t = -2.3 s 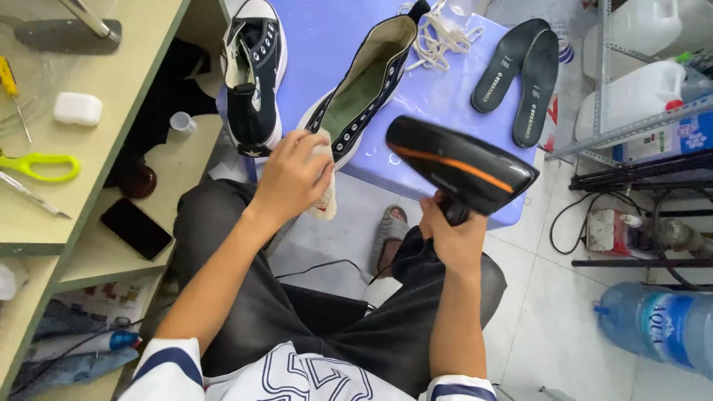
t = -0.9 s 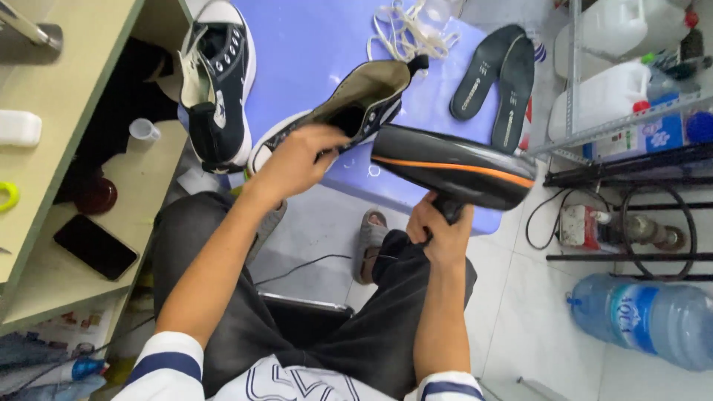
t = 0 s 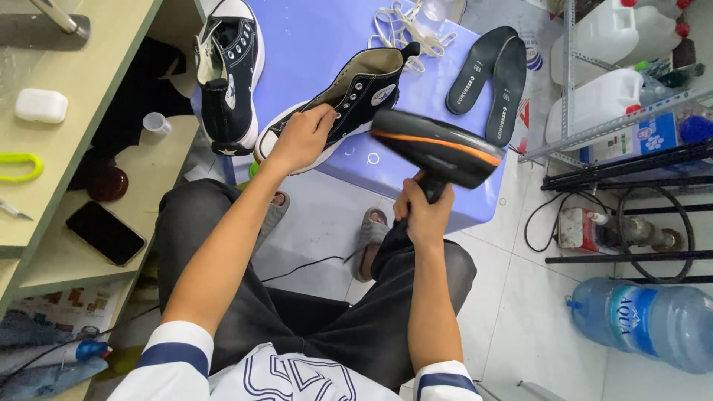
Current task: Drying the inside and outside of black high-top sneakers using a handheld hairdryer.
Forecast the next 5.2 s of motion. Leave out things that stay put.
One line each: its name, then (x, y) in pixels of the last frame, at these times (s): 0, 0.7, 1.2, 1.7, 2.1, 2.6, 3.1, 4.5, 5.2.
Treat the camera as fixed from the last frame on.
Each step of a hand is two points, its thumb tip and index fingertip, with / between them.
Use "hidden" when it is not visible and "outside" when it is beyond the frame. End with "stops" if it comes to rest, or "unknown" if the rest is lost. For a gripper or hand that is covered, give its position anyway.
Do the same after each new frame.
black hairdryer with orange stripe: (438, 149) (419, 163) (424, 158) (429, 165) (404, 176) (384, 169) (417, 178) (384, 179) (390, 171)
left hand: (330, 111)/(336, 118) (326, 94)/(339, 108) (330, 107)/(333, 120) (320, 134)/(307, 87) (251, 128)/(258, 98) (217, 120)/(263, 87) (331, 118)/(319, 82) (301, 83)/(333, 90) (301, 84)/(335, 88)
right hand: (406, 180)/(411, 183) (399, 193)/(405, 199) (399, 189)/(399, 201) (401, 200)/(403, 192) (377, 199)/(374, 226) (359, 205)/(365, 206) (383, 206)/(379, 206) (368, 210)/(360, 196) (371, 201)/(370, 204)

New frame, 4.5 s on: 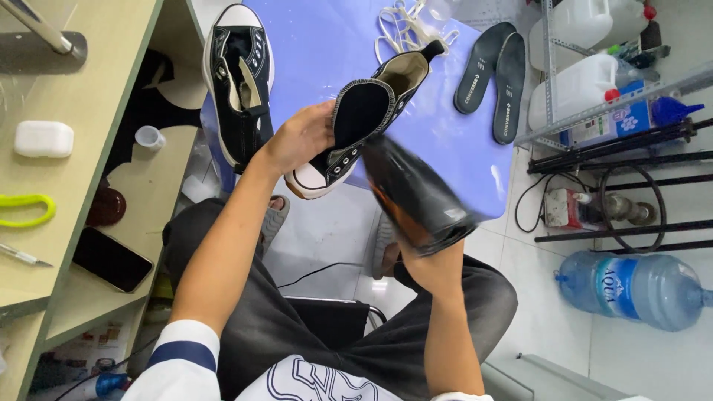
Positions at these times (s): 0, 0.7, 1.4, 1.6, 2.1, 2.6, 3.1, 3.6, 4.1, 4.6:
black hairdryer with orange stripe: (419, 194) (423, 185) (441, 179) (450, 163) (470, 160) (478, 145) (473, 142) (525, 162) (468, 153) (437, 161)
black high-top sneaker: (359, 125) (361, 122) (356, 125) (352, 124) (372, 112) (368, 113) (361, 115) (374, 119) (367, 122) (344, 130)
left hand: (329, 101)/(360, 105) (328, 102)/(361, 104) (328, 124)/(328, 110) (321, 127)/(324, 117) (339, 154)/(345, 157) (338, 117)/(338, 95) (385, 115)/(378, 97) (347, 113)/(378, 131) (374, 162)/(384, 143) (311, 139)/(299, 121)
right hand: (403, 225)/(396, 212) (405, 215)/(406, 219) (414, 198)/(420, 213) (419, 190)/(428, 220) (432, 182)/(434, 199) (447, 180)/(453, 181) (441, 176)/(451, 175) (491, 197)/(498, 191) (445, 191)/(454, 187) (418, 198)/(429, 194)

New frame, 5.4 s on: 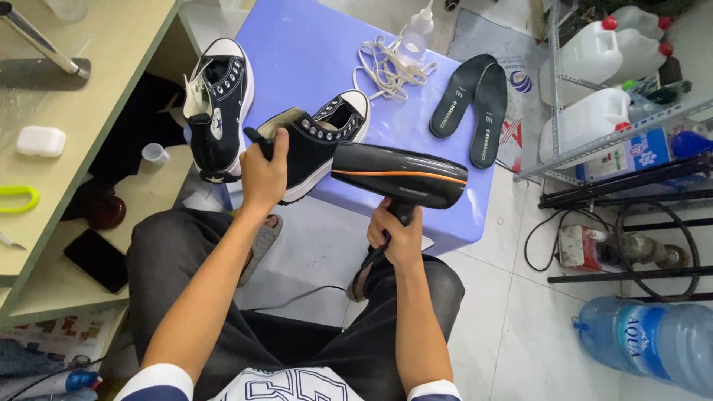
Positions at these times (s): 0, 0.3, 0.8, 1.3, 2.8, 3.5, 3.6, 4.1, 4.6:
black hairdryer with orange stripe: (400, 176) (381, 177) (392, 172) (390, 173) (385, 172) (382, 174) (377, 173) (390, 172) (380, 169)
left hand: (283, 132)/(284, 159) (280, 135)/(280, 166) (275, 147)/(279, 168) (263, 151)/(277, 162) (272, 149)/(279, 152) (265, 153)/(276, 143) (264, 152)/(276, 144) (261, 155)/(271, 144) (252, 151)/(272, 149)
right hand: (375, 210)/(381, 212) (359, 207)/(361, 219) (367, 205)/(375, 209) (363, 204)/(367, 218) (364, 207)/(371, 213) (362, 208)/(369, 214) (362, 210)/(371, 210) (368, 205)/(374, 212) (363, 209)/(374, 211)

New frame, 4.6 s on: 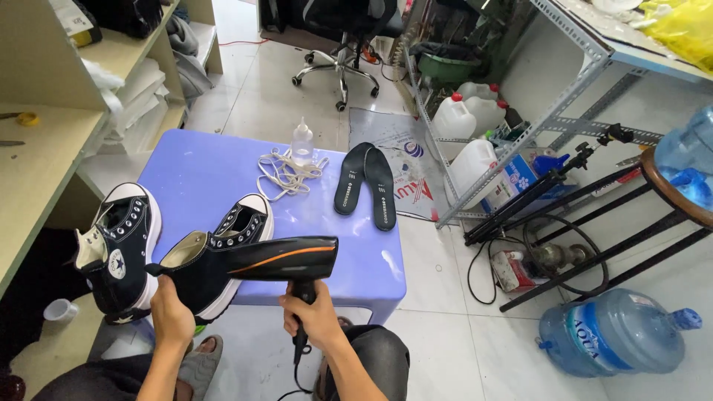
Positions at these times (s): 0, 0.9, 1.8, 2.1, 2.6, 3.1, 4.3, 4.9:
black hairdryer with orange stripe: (285, 258) (294, 260) (311, 250) (316, 247) (342, 248) (331, 254) (320, 245) (320, 246)
black high-top sneaker: (216, 256) (220, 254) (210, 246) (211, 243) (231, 251) (237, 250) (231, 241) (231, 247)
left hand: (160, 277)/(185, 268) (182, 269)/(187, 266) (185, 260)/(188, 250) (211, 282)/(213, 263) (216, 281)/(231, 280) (224, 293)/(240, 280) (192, 233)/(194, 245) (191, 241)/(202, 252)
right hand: (279, 299)/(290, 298) (284, 297)/(293, 295) (290, 289)/(292, 290) (302, 286)/(305, 283) (329, 283)/(333, 286) (320, 290)/(326, 288) (304, 277)/(309, 278) (302, 279)/(307, 283)

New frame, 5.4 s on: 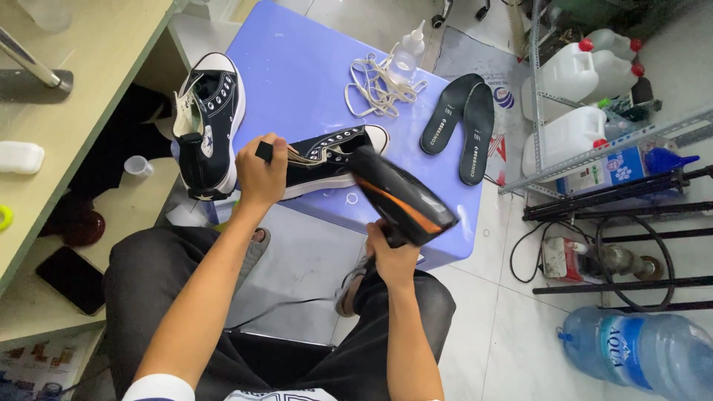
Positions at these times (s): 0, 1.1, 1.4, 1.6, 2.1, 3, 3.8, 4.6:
black hairdryer with orange stripe: (403, 195) (411, 182) (386, 192) (378, 194) (392, 182) (395, 184) (377, 186) (377, 189)
black high-top sneaker: (321, 159) (313, 155) (311, 155) (311, 151) (311, 148) (312, 148) (311, 151) (306, 152)
left hand: (279, 135)/(280, 163) (284, 125)/(276, 165) (283, 132)/(287, 158) (281, 132)/(287, 161) (284, 131)/(280, 172) (290, 154)/(287, 160) (280, 150)/(277, 174) (270, 140)/(274, 121)
right hand: (370, 223)/(373, 231) (386, 216)/(392, 217) (361, 221)/(364, 233) (354, 220)/(357, 237) (368, 211)/(375, 216) (367, 216)/(375, 218) (356, 221)/(363, 221) (346, 222)/(354, 232)

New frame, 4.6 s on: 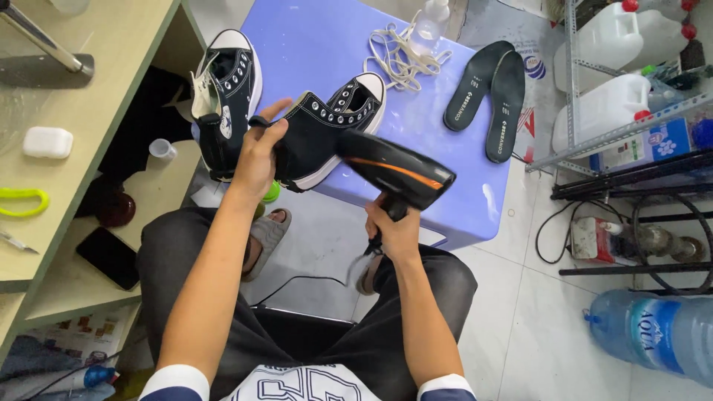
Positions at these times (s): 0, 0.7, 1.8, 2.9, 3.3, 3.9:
black hairdryer with orange stripe: (397, 168) (419, 159) (416, 163) (418, 227) (397, 243) (399, 215)
black high-top sneaker: (323, 131) (323, 133) (324, 130) (346, 176) (348, 166) (339, 141)
left hand: (286, 119)/(289, 100) (286, 120)/(283, 81) (308, 145)/(297, 140) (306, 194)/(313, 163) (305, 189)/(309, 150) (307, 182)/(285, 133)
right hand: (365, 203)/(373, 213) (387, 193)/(396, 197) (388, 195)/(393, 197) (407, 276)/(404, 269) (383, 293)/(385, 266) (385, 272)/(385, 253)

